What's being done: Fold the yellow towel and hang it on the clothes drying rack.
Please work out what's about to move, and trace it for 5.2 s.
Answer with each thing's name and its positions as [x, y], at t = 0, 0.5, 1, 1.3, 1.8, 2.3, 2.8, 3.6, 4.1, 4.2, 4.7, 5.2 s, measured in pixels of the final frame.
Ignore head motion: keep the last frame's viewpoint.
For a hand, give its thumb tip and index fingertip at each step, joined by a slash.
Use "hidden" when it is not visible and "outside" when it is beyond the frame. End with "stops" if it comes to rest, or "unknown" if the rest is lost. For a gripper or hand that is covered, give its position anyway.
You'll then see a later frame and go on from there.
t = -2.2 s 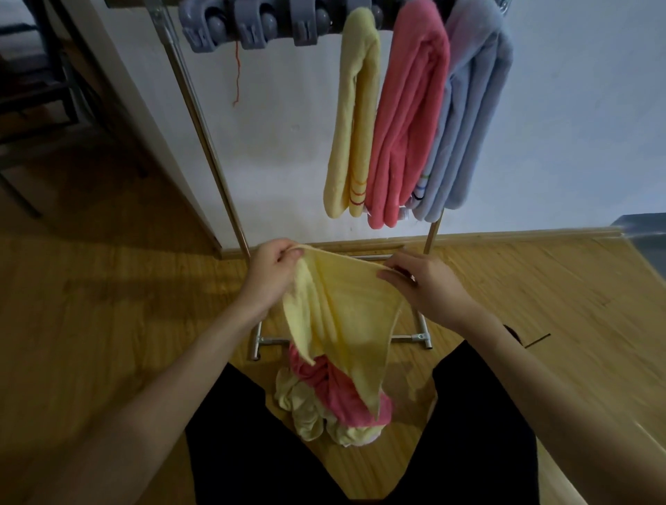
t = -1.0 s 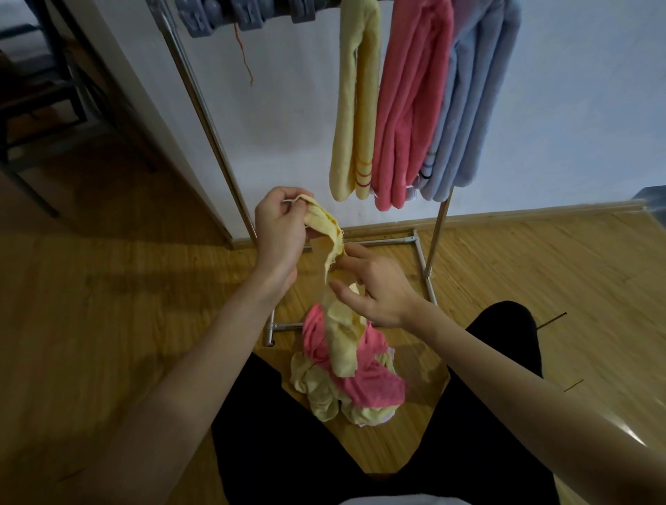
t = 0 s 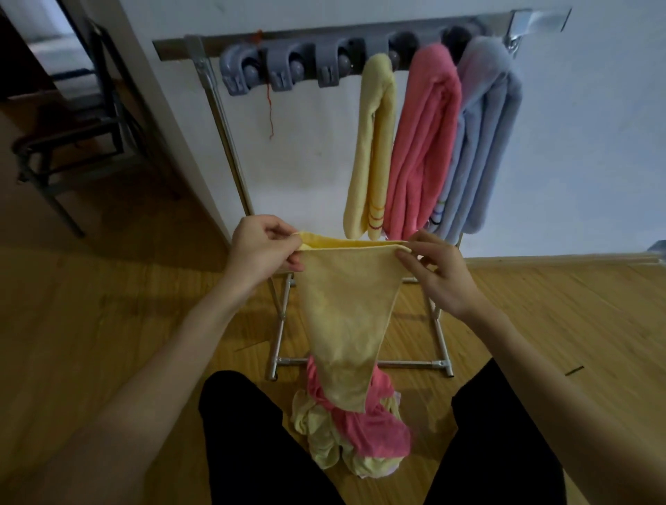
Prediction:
yellow towel: [348, 312] [373, 311] [386, 306] [365, 296] [368, 322] [381, 338] [366, 325] [374, 309] [365, 304] [360, 302] [364, 311] [360, 338]
left hand: [296, 241]/[299, 238] [316, 243]/[319, 238] [320, 234]/[311, 240] [328, 206]/[342, 194] [331, 274]/[366, 262] [350, 289]/[352, 286] [367, 256]/[363, 254] [385, 224]/[369, 223] [349, 269]/[329, 218] [339, 310]/[328, 264] [352, 357]/[351, 350] [350, 311]/[349, 318]
right hand: [399, 252]/[393, 261] [421, 226]/[411, 216] [432, 231]/[432, 221] [437, 204]/[435, 191] [399, 215]/[389, 205] [397, 229]/[388, 220] [393, 236]/[387, 228] [395, 237]/[386, 215] [385, 220]/[379, 213] [377, 226]/[373, 217] [403, 219]/[402, 212] [432, 334]/[436, 331]

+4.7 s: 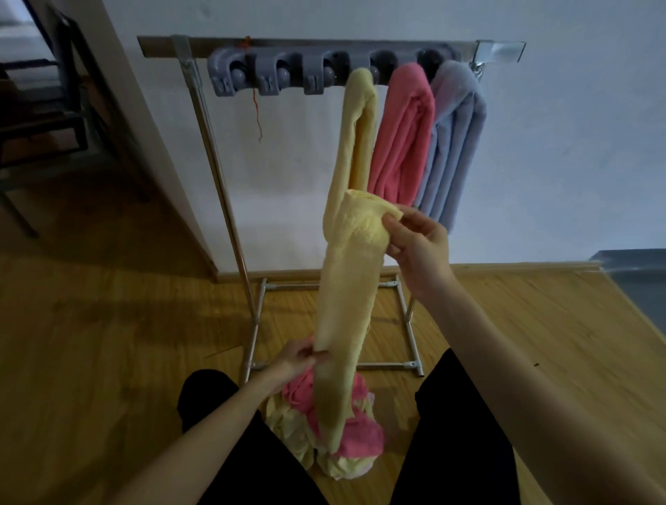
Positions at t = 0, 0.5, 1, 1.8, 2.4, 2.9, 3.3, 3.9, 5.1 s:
yellow towel: [344, 307] [341, 333] [343, 341] [352, 221] outside [370, 37] [361, 71] [353, 96] [347, 131]
left hand: [331, 355]/[330, 348] [331, 308]/[330, 314] [367, 310]/[371, 314] [307, 230]/[322, 230] [296, 62]/[315, 22] [320, 88]/[335, 70] [321, 131]/[342, 105] [337, 192]/[334, 169] [310, 157]/[301, 163]
right hand: [383, 219]/[382, 212] [407, 331]/[410, 328] [361, 338]/[349, 321] [392, 231]/[366, 237] [429, 41]/[410, 22] [368, 99]/[371, 72] [383, 142]/[371, 121] [379, 152]/[370, 124] [357, 172]/[361, 172]

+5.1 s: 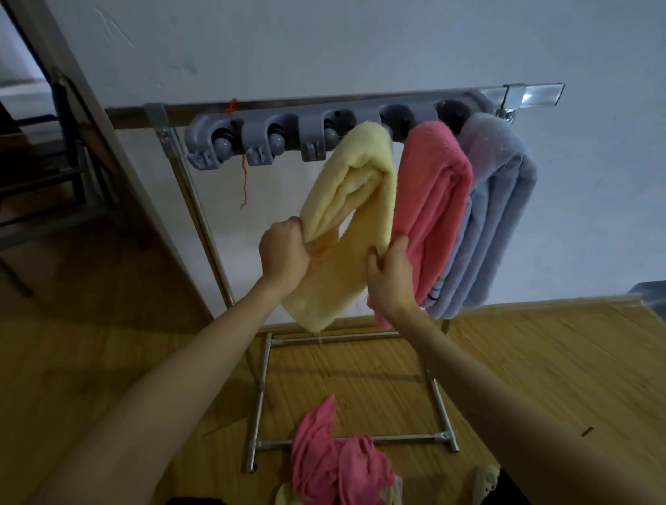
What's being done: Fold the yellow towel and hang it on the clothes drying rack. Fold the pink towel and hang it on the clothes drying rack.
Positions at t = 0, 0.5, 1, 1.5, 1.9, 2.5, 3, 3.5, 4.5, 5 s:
yellow towel: [359, 208] [359, 203] [393, 332] stops
pink towel: [364, 471] [364, 471] [364, 471] [364, 471] [342, 462] [344, 458] [346, 473] outside outside outside
left hand: [314, 229]/[303, 236] [326, 244]/[320, 244] [335, 352]/[326, 318] [331, 499]/[329, 485] [336, 494]/[334, 499] [346, 485]/[347, 488] [325, 458]/[330, 465] [338, 430]/[339, 423] [333, 477]/[337, 488] [300, 437]/[321, 441]
right hand: [372, 248]/[378, 249] [391, 257]/[388, 251] [391, 322]/[386, 309] [378, 474]/[373, 449] outside/[366, 502] outside/[369, 495] outside [392, 454]/[385, 450] [390, 384]/[389, 411] [408, 439]/[413, 424]

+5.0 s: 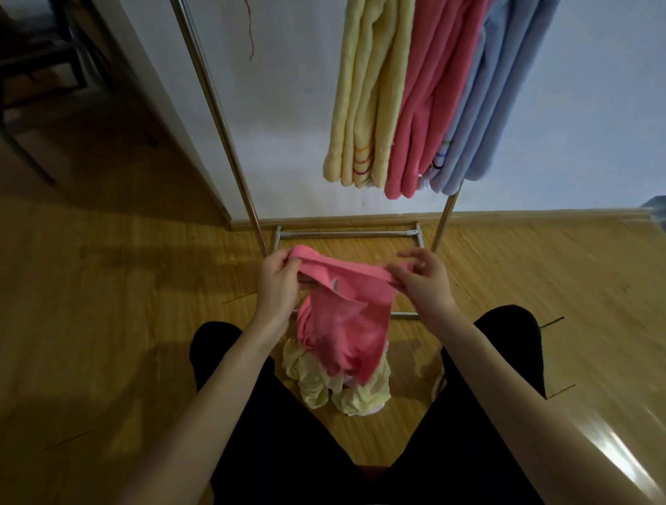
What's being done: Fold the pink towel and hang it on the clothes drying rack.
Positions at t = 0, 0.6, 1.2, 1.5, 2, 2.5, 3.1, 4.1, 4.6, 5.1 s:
pink towel: [349, 312] [336, 307] [332, 313] [333, 312] [327, 316] [352, 314] [368, 258] [372, 284] [368, 288] [359, 286]
left hand: [299, 252]/[316, 255] [297, 238]/[316, 239] [298, 239]/[318, 241] [298, 239]/[316, 241] [276, 252]/[292, 258] [297, 260]/[307, 257] [342, 163]/[373, 134] [360, 259]/[369, 244] [364, 221]/[363, 222] [388, 196]/[369, 194]
right hand: [390, 267]/[396, 259] [384, 281]/[380, 273] [369, 309]/[358, 301] [351, 326]/[341, 302] [368, 297]/[368, 303] [404, 256]/[407, 256] [438, 148]/[458, 137] [398, 176]/[388, 166] stops

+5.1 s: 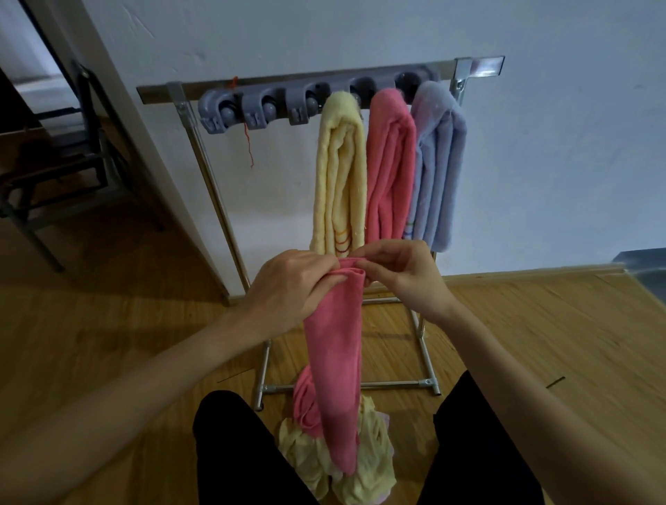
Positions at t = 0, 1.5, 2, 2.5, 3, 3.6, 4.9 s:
pink towel: [335, 354] [343, 321] [320, 351] [321, 345] [331, 315] [308, 257] [302, 156]
left hand: [349, 277]/[337, 275] [329, 349]/[326, 348] [336, 320]/[322, 333] [347, 307]/[345, 315] [299, 319]/[291, 319] [263, 263]/[280, 251] [260, 127]/[276, 99]
right hand: [358, 263]/[351, 254] [384, 240]/[379, 231] [385, 359]/[386, 343] [348, 335]/[332, 324] [367, 292]/[375, 291] [361, 244]/[316, 253] [299, 163]/[315, 118]

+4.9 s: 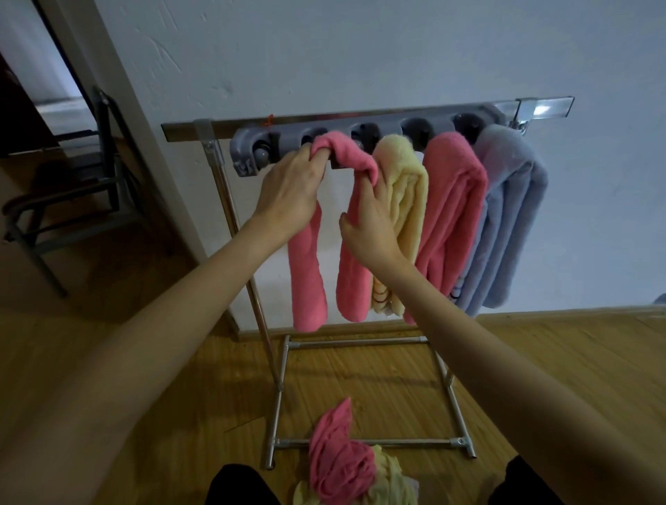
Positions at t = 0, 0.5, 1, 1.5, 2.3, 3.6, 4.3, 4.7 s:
pink towel: [338, 198] [343, 229] [332, 243] [316, 287] hidden [366, 302] stops
pink towel: [339, 458] [339, 458] [339, 458] [339, 458] [338, 448] [337, 455] [354, 464] [391, 476]
left hand: [304, 175]/[324, 143] [319, 202]/[337, 175] [340, 299]/[311, 263] [337, 320]/[331, 324] [322, 465]/[320, 467] [348, 429]/[352, 429] [293, 388]/[299, 390] [328, 394]/[337, 398]
right hand: [346, 216]/[366, 165] [362, 236]/[359, 204] [358, 257]/[378, 221] [356, 306]/[357, 299] [367, 473]/[356, 451] [362, 444]/[359, 443] [444, 475]/[437, 485] [444, 438]/[428, 430]

